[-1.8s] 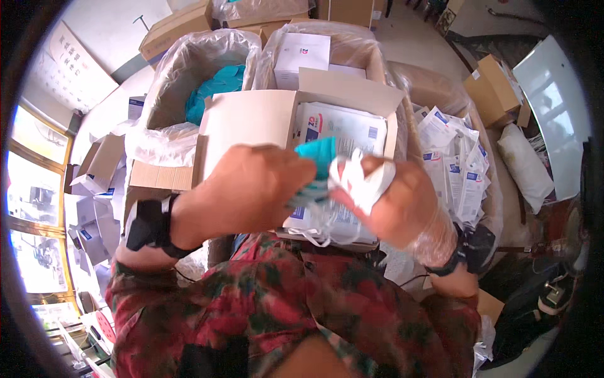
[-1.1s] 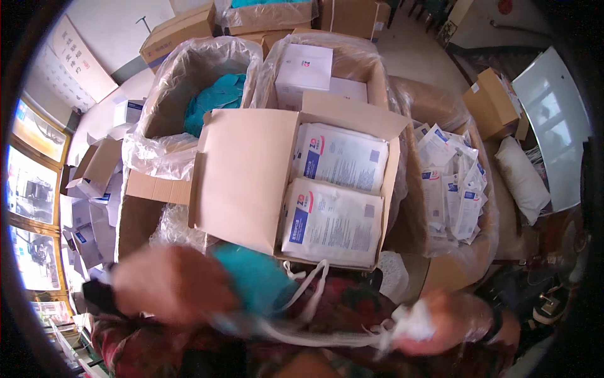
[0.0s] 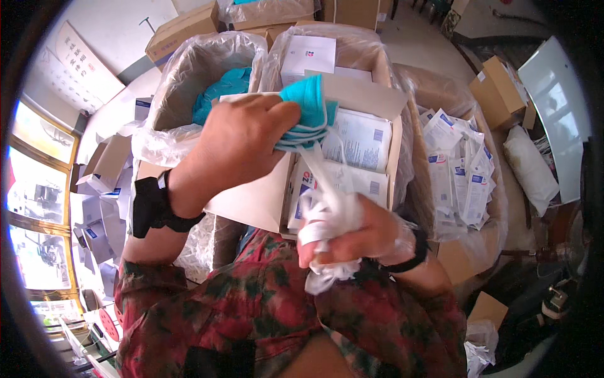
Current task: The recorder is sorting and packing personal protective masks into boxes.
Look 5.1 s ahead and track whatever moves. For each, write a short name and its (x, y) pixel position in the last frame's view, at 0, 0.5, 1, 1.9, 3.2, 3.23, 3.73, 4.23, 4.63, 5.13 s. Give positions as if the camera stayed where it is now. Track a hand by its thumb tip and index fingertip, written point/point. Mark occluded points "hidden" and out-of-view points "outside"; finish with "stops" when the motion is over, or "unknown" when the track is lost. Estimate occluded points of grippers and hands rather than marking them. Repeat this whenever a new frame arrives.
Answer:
stack of teal masks: (306, 112) (311, 244) (203, 174) hidden hidden hidden hidden hidden hidden hidden
bundle of white ear straps: (330, 225) (356, 263) (464, 250) (380, 189) (152, 218) (166, 221) hidden hidden hidden hidden
white printed mask pouch: (349, 187) (349, 187) (349, 187) (349, 187) (349, 187) (349, 187) (314, 216) (324, 214) (316, 205) (320, 217)
left hand: (282, 141)/(283, 120) (281, 260)/(284, 251) (170, 178)/(166, 168) (288, 145)/(282, 115) (126, 216)/(116, 192) (129, 212)/(119, 189) (297, 186)/(296, 163) (312, 175)/(313, 181) (297, 154)/(301, 164) (296, 172)/(302, 161)
right hand: (327, 262)/(306, 245) (347, 279)/(357, 264) (447, 261)/(443, 254) (364, 180)/(356, 175) (331, 178)/(332, 160) (331, 180)/(333, 162) (331, 196)/(338, 180) (318, 191)/(331, 185) (319, 219)/(322, 213) (340, 209)/(344, 201)

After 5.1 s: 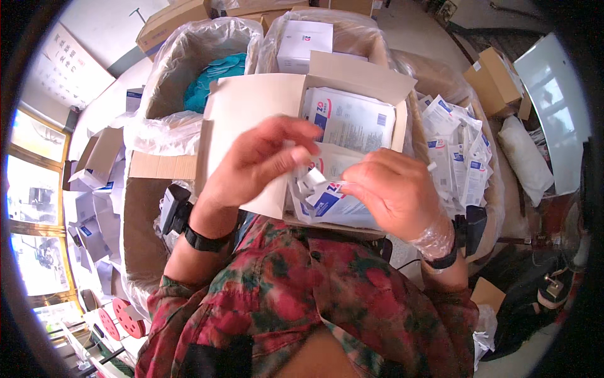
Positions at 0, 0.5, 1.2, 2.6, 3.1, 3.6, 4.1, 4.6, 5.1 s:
white printed mask pouch: (340, 197) (336, 202) (341, 195) (396, 171) (481, 136) (480, 152) (479, 143) stops
teal folded mask: hidden hidden hidden (277, 132) (315, 134) (335, 134) (349, 139) (346, 152) (342, 140)
left hand: (305, 152)/(310, 141) (319, 161)/(318, 162) (288, 139)/(285, 124) (243, 138)/(236, 115) (278, 134)/(268, 110) (308, 136)/(298, 110) (320, 149)/(318, 117) (275, 128)/(274, 119) (269, 116)/(300, 114)
right hand: (351, 190)/(357, 181) (340, 183)/(347, 176) (366, 213)/(364, 199) (435, 200)/(434, 198) (492, 151)/(490, 150) (481, 152)/(480, 154) (384, 139)/(388, 118) (415, 175)/(421, 170) (381, 159)/(397, 162)

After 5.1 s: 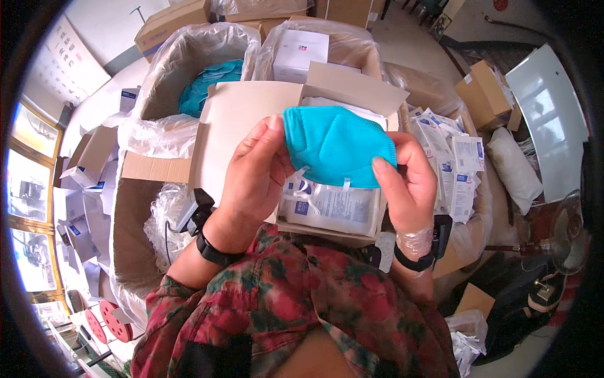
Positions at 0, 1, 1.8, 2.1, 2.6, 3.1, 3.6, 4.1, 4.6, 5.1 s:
teal folded mask: (338, 146) (222, 201) (250, 203) (265, 220) (271, 222) (287, 218) (269, 195) (274, 227) (278, 221) (248, 189)
white printed mask pouch: (330, 203) (330, 203) (329, 199) (330, 200) (335, 204) (337, 203) (331, 199) (355, 196) (368, 191) (476, 176)
teal folded mask: hidden hidden hidden hidden hidden hidden hidden hidden (319, 169) (310, 119)
left hand: (269, 121)/(298, 120) (209, 126)/(219, 154) (259, 137)/(252, 163) (303, 177)/(301, 171) (311, 180)/(308, 179) (318, 165)/(314, 169) (284, 126)/(278, 140) (309, 186)/(321, 168) (310, 183)/(314, 170) (270, 115)/(273, 113)
right hand: (373, 165)/(389, 169) (327, 176)/(333, 167) (330, 183)/(334, 166) (332, 183)/(337, 165) (324, 182)/(332, 176) (331, 179)/(337, 176) (333, 233)/(333, 219) (364, 174)/(371, 171) (355, 194)/(364, 174) (496, 175)/(499, 168)

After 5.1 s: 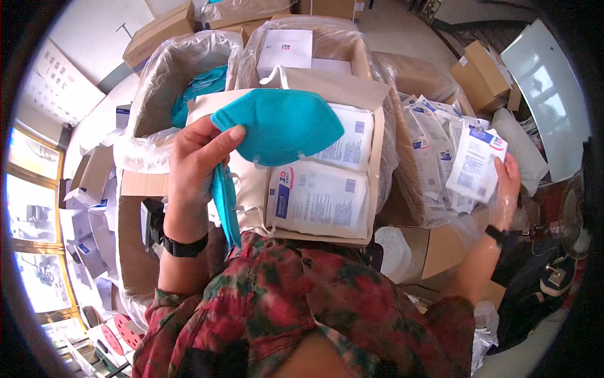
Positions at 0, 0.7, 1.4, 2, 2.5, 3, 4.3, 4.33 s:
teal folded mask: (225, 203) (230, 214) (131, 210) (261, 225) (252, 194) (256, 232) (203, 203) (201, 202)
white printed mask pouch: (477, 163) (450, 158) (450, 158) (450, 158) (450, 158) (450, 158) hidden hidden
teal folded mask: (280, 126) (252, 170) (133, 204) hidden hidden hidden hidden hidden
white printed mask pouch: (318, 199) (318, 199) (318, 199) (311, 201) (305, 207) (325, 207) (477, 165) (457, 162)
teal folded mask: hidden hidden hidden hidden (303, 205) hidden (250, 125) (246, 123)
left hand: (238, 127)/(242, 125) (205, 127)/(230, 123) (82, 155)/(98, 170) (298, 176)/(298, 173) (263, 128)/(258, 139) (301, 201)/(303, 191) (196, 126)/(197, 108) (188, 126)/(192, 108)
right hand: (498, 162)/(501, 154) (288, 204)/(297, 197) (317, 181)/(322, 171) (316, 181)/(324, 174) (312, 250)/(311, 236) (340, 183)/(348, 175) (496, 148)/(496, 144) (495, 147)/(498, 142)

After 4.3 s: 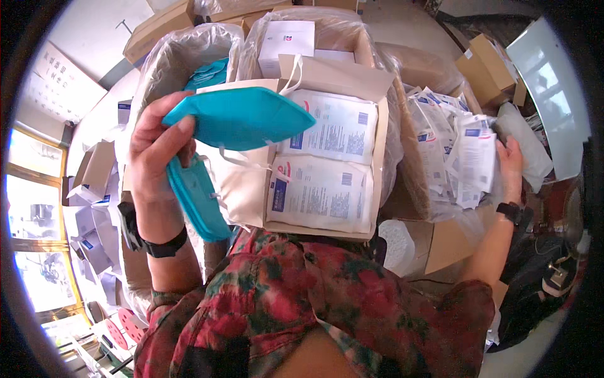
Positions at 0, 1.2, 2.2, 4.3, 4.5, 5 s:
teal folded mask: (198, 200) (222, 214) (256, 218) (241, 186) (229, 195) (246, 237)
teal folded mask: (242, 117) (228, 214) hidden hidden hidden hidden
white printed mask pouch: (319, 193) (302, 195) (309, 195) (328, 216) (320, 203) (329, 217)
left hand: (182, 123)/(185, 104) (254, 163)/(251, 145) (289, 178)/(278, 169) (252, 116)/(251, 126) (248, 126)/(241, 108) (290, 209)/(299, 183)
right hand: (498, 138)/(501, 133) (315, 186)/(325, 170) (319, 172)/(320, 159) (347, 270)/(351, 266) (367, 216)/(377, 205) (334, 182)/(347, 167)

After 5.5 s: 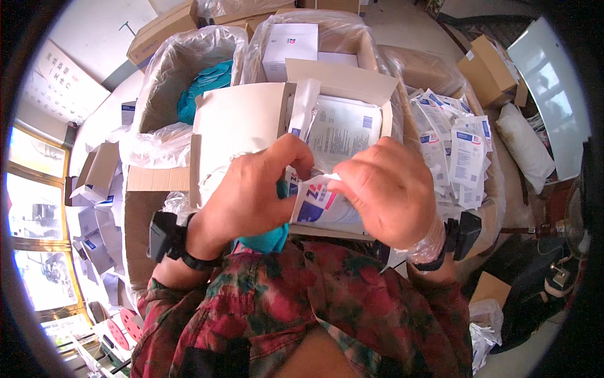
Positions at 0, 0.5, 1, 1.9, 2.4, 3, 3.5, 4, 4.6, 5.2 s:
teal folded mask: (267, 234) hidden hidden hidden hidden (236, 198) (254, 199) (253, 201) (256, 173) (229, 172)
white printed mask pouch: (328, 202) (363, 195) (343, 212) (332, 199) (332, 203) (482, 146) (471, 144) (468, 143) (452, 142) (452, 142)
teal folded mask: hidden (375, 189) (359, 185) (337, 180) (331, 191) (255, 102) (299, 109) (306, 114) (308, 133) (234, 162)
left hand: (304, 197)/(303, 164) (311, 213)/(313, 192) (314, 220)/(334, 197) (278, 207)/(272, 152) (295, 213)/(297, 178) (209, 120)/(207, 110) (264, 129)/(253, 122) (275, 129)/(269, 116) (203, 76)/(239, 73) (158, 89)/(178, 122)
right hand: (340, 184)/(346, 167) (338, 238)/(345, 226) (344, 236)/(341, 220) (395, 205)/(397, 189) (395, 204)/(392, 191) (495, 167)/(491, 163) (470, 148)/(476, 143) (365, 112)/(375, 59) (342, 154)/(347, 130) (341, 144)/(346, 124)

